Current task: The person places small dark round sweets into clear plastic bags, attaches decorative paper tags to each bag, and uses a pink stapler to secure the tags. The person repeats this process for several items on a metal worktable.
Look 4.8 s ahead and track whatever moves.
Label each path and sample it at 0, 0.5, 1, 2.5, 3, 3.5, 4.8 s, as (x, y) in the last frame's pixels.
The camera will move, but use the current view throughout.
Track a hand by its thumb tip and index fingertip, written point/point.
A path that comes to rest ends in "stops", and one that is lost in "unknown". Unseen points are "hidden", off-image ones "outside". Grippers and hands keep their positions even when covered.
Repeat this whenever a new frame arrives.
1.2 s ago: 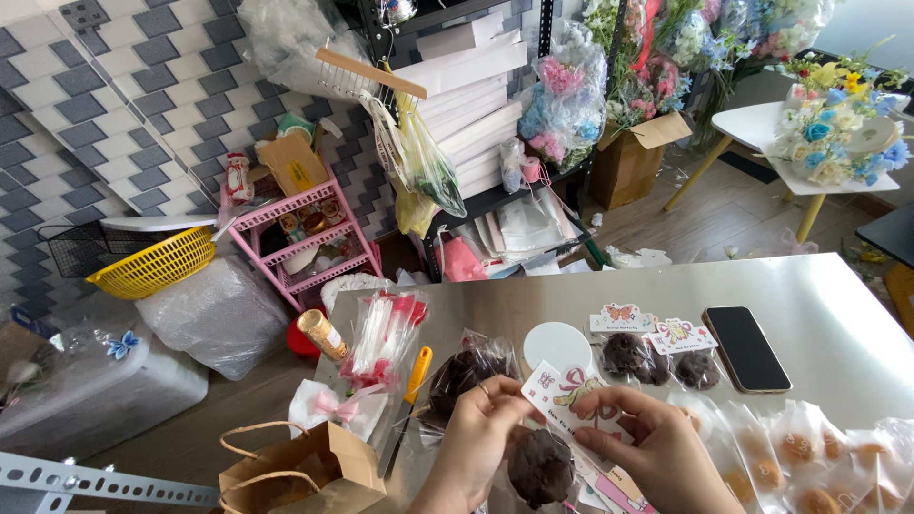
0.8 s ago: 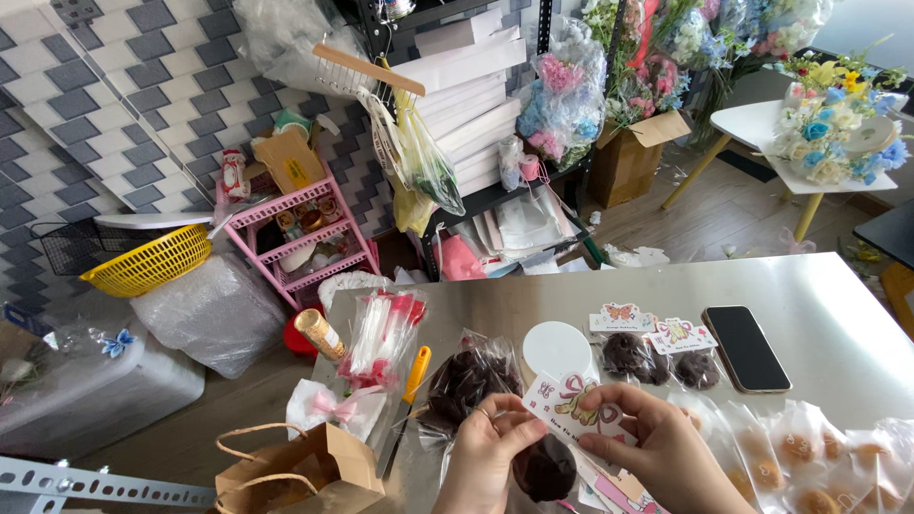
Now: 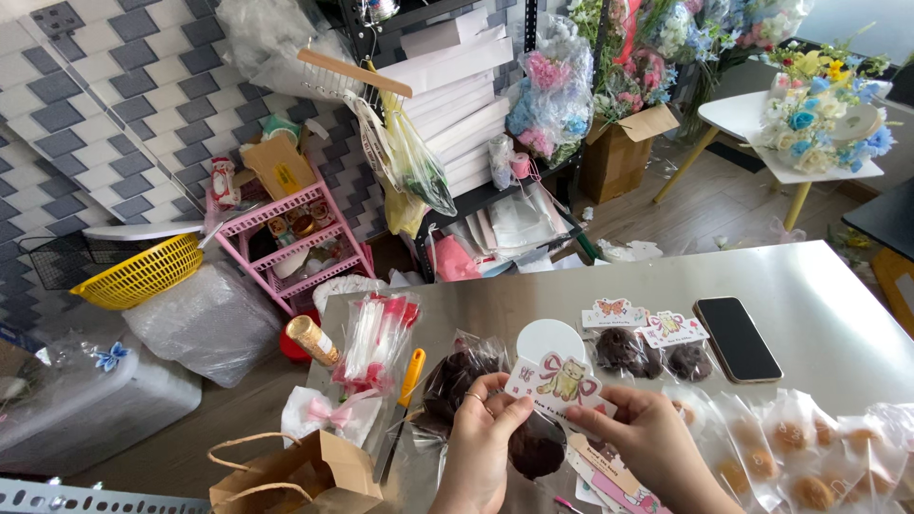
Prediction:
decorative paper tag with bow print: (560, 385) (556, 390) (534, 390) (508, 392) (514, 392) (535, 403) (526, 408)
dark sweet in clear bag: (537, 445) (538, 446) (551, 449) (525, 459) (518, 455) (523, 455) (572, 448)
pink stapler: (568, 507) (568, 507) (568, 507) (570, 503) (601, 439) (604, 429) (586, 373)
left hand: (525, 400)/(513, 381) (518, 400)/(516, 386) (527, 409)/(533, 396) (508, 404)/(519, 392) (516, 404)/(524, 394) (530, 411)/(532, 409) (523, 426)/(514, 411)
right hand: (572, 413)/(577, 414) (563, 409)/(573, 421) (555, 391)/(565, 405) (573, 494)/(564, 475) (609, 458)/(600, 431) (582, 453)/(583, 412) (563, 393)/(582, 385)

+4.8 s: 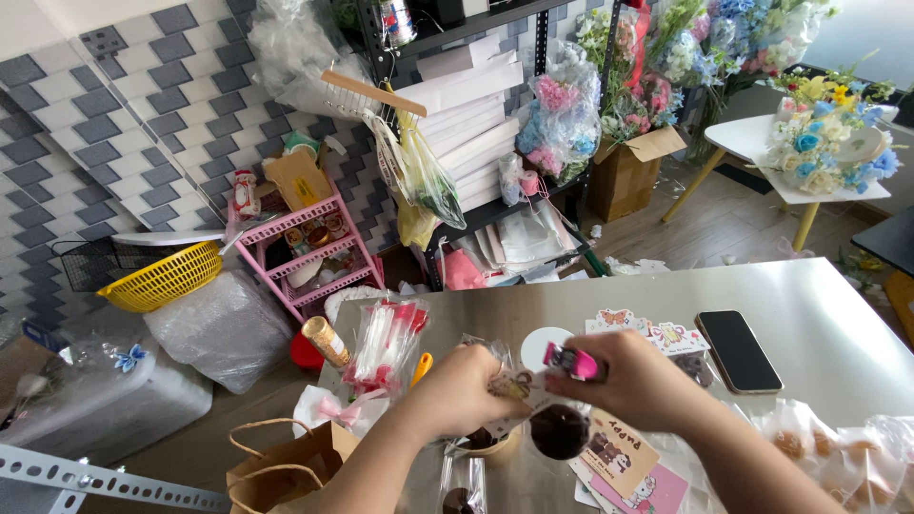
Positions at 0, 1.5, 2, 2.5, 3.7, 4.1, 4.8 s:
decorative paper tag with bow print: (516, 391) (523, 335) (640, 325) (655, 315) stops
dark sweet in clear bag: (558, 430) (559, 338) (647, 357) (653, 351) stops
pink stapler: (574, 361) (536, 456) (585, 466) (628, 474) hidden (516, 501) (539, 482)
dark sweet in clear bag: hidden hidden hidden hidden hidden (484, 367) (532, 398)
left hand: (516, 414)/(507, 401) (529, 349)/(529, 347) (618, 351)/(615, 333) (584, 292)/(581, 293) (494, 387)/(499, 381) (493, 387)/(490, 386) (489, 360)/(497, 365)
right hand: (553, 382)/(572, 376) (545, 472)/(536, 450) (603, 481)/(616, 454) (601, 472)/(623, 432) (552, 493)/(561, 482) (526, 501)/(515, 481) (556, 365)/(552, 371)

